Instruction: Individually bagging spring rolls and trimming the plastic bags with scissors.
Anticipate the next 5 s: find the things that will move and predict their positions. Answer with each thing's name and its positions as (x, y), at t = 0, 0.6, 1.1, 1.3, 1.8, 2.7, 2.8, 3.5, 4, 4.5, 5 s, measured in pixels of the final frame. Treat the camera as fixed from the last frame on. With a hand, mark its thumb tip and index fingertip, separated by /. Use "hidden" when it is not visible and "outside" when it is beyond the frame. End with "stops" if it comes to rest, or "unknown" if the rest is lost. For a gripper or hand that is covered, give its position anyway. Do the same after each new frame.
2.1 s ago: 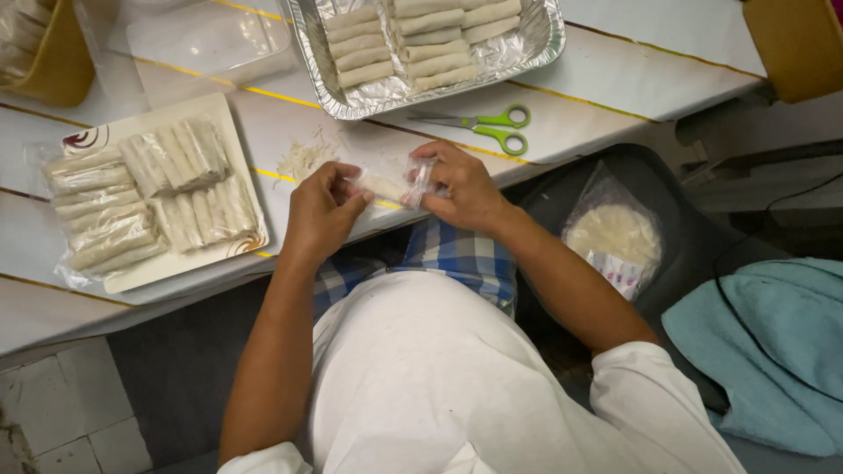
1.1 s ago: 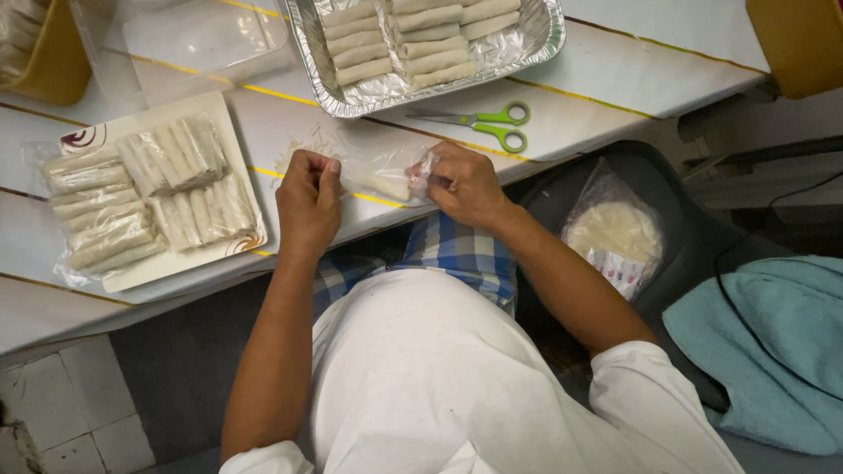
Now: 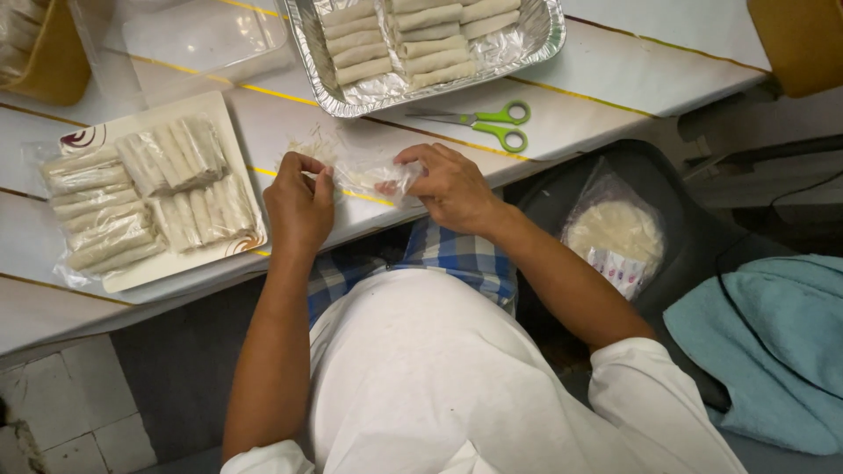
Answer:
small clear plastic bag: (375, 179) (368, 184) (364, 183) (364, 182) (358, 182) (364, 187) (364, 189) (355, 194) (348, 194) (348, 194) (358, 172)
spring roll: (366, 184) (365, 189) (355, 186) (354, 180) (361, 181) (367, 189) (365, 192) (357, 197) (353, 194) (348, 192) (355, 170)
left hand: (325, 171)/(319, 173) (315, 173)/(307, 172) (320, 181)/(313, 180) (317, 182)/(312, 179) (312, 180)/(305, 178) (320, 177)/(308, 163) (319, 178)/(306, 165) (314, 179)/(304, 171) (306, 180)/(297, 174) (303, 180)/(295, 177) (298, 164)/(290, 163)
right hand: (412, 186)/(410, 197) (395, 198)/(413, 197) (392, 195)/(392, 203) (392, 198)/(396, 200) (388, 203)/(404, 199) (381, 211)/(391, 202) (386, 209)/(396, 205) (383, 209)/(404, 210) (379, 208)/(399, 210) (370, 206)/(401, 216) (376, 199)/(382, 182)

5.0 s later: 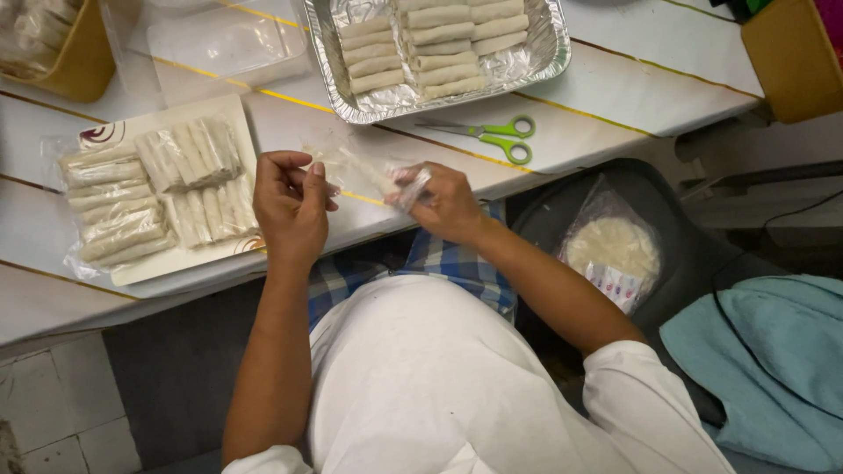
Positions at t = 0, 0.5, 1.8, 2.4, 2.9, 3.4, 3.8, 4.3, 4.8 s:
small clear plastic bag: (370, 175) (382, 181) (361, 209) (371, 207) (360, 206) (354, 206) (363, 197) (365, 201) (362, 205)
spring roll: (367, 172) (379, 180) (364, 207) (363, 206) stops
left hand: (314, 164)/(307, 163) (325, 185)/(315, 183) (319, 204)/(310, 201) (324, 214)/(346, 199) (311, 206)/(313, 176) (310, 206)/(308, 183) (311, 203)/(311, 188) (322, 211)/(321, 204) (319, 214)/(313, 204)
right hand: (386, 202)/(393, 185) (393, 198)/(399, 182) (368, 230)/(410, 215) (386, 225)/(398, 213) (376, 220)/(420, 214) (369, 222)/(417, 214) (387, 204)/(412, 201) (380, 224)/(390, 199) (371, 227)/(406, 207)

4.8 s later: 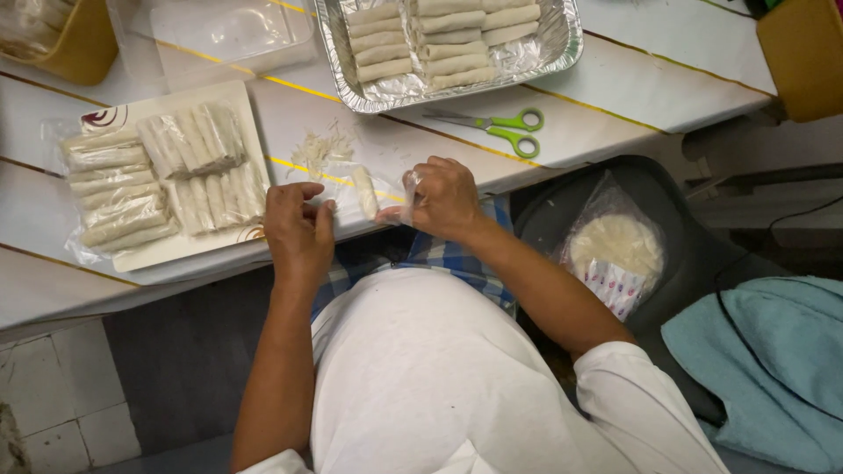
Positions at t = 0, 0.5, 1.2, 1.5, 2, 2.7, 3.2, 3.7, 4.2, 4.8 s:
small clear plastic bag: (369, 195) (371, 193) (371, 188) (371, 186) (380, 183) (385, 175) (386, 173) (387, 179) stops
spring roll: (365, 192) (368, 193) (370, 188) (371, 185) (379, 181) (385, 174) stops
left hand: (325, 203)/(319, 193) (337, 212)/(329, 205) (396, 223)/(392, 221) (401, 222)/(396, 227) (347, 200)/(336, 193) (342, 190)/(341, 174) (343, 197)/(354, 185) (344, 196)/(356, 180) (350, 192)/(351, 184) (341, 190)/(335, 171)
right hand: (377, 217)/(413, 198) (380, 214)/(415, 197) (379, 217)/(416, 209) (378, 223)/(420, 212) (381, 204)/(419, 203) (413, 177)/(425, 197) (407, 185)/(422, 190) (398, 202)/(416, 195) (402, 193)/(423, 200) (407, 200)/(423, 193)

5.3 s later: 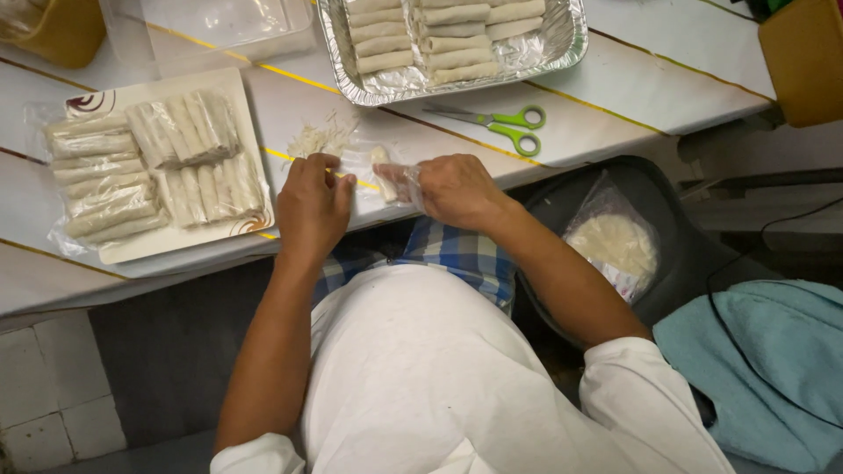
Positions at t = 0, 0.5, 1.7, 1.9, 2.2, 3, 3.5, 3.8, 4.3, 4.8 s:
left hand: (349, 179)/(333, 167) (348, 179)/(341, 184) (326, 181)/(318, 173) (328, 181)/(318, 175) (338, 171)/(325, 166) (351, 181)/(348, 160) (341, 191)/(346, 152) (338, 202)/(340, 156) (351, 201)/(359, 145) (347, 210)/(351, 141)
right hand: (416, 193)/(431, 197) (409, 167)/(406, 179) (385, 191)/(398, 186) (399, 182)/(414, 192) (394, 181)/(387, 139) (391, 191)/(394, 140) (394, 191)/(402, 169) (393, 193)/(401, 172) (391, 205)/(403, 173) (394, 209)/(416, 192)

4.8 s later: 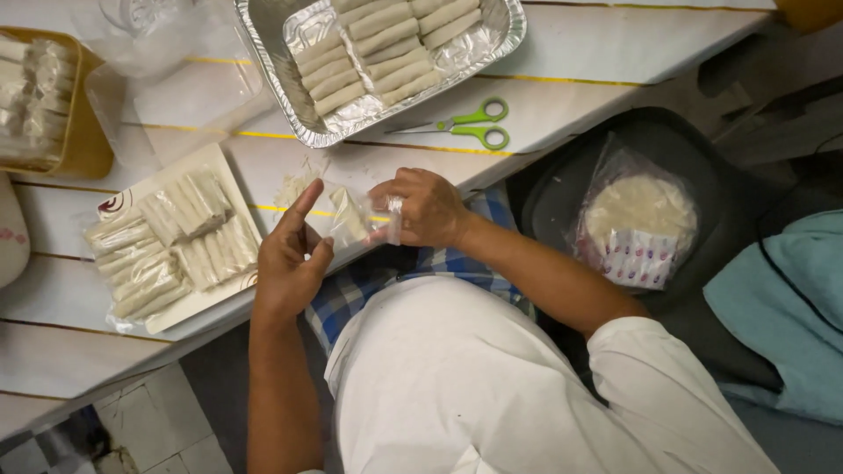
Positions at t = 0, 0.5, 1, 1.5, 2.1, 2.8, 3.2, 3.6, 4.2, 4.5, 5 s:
small clear plastic bag: (358, 217) (353, 221) (353, 218) (351, 219) (339, 220) (326, 216) (324, 209) (321, 209) (325, 207) stops
spring roll: (349, 215) (342, 215) (345, 213) (344, 215) (339, 212) (335, 202) (330, 201) stops
left hand: (323, 245)/(308, 183) (318, 247)/(302, 197) (318, 236)/(305, 198) (324, 239)/(302, 194) (324, 237)/(296, 190) (313, 237)/(264, 199) (369, 249)/(346, 234) (358, 245)/(355, 240) (350, 244)/(362, 249) (350, 235)/(357, 237) (364, 246)/(372, 245)
right hand: (366, 235)/(385, 213) (360, 231)/(388, 214) (365, 226)/(391, 214) (360, 230)/(380, 212) (353, 220)/(380, 220) (343, 222)/(373, 224) (340, 229)/(363, 228) (335, 236)/(364, 229) (326, 236)/(343, 221) (334, 229)/(345, 222) (338, 232)/(364, 228)

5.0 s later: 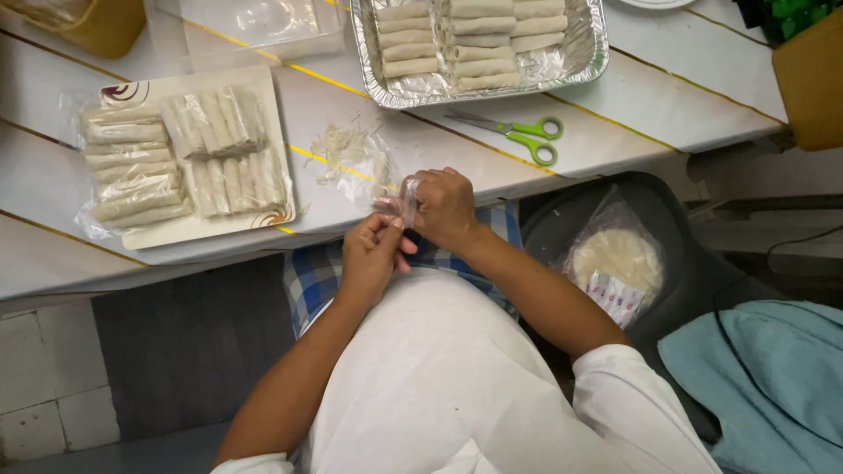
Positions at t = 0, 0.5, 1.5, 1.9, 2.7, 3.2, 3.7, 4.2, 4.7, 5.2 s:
small clear plastic bag: (377, 176) (377, 176) (379, 181) (379, 180) (380, 183) (386, 184) stops
right hand: (385, 200)/(410, 203) (383, 197)/(414, 202) (382, 189)/(415, 200) (392, 188)/(418, 202) (392, 186)/(418, 197) (411, 180)/(428, 201) (413, 184)/(430, 207) (409, 184)/(422, 194) (420, 189)/(434, 214) (418, 191)/(435, 214)

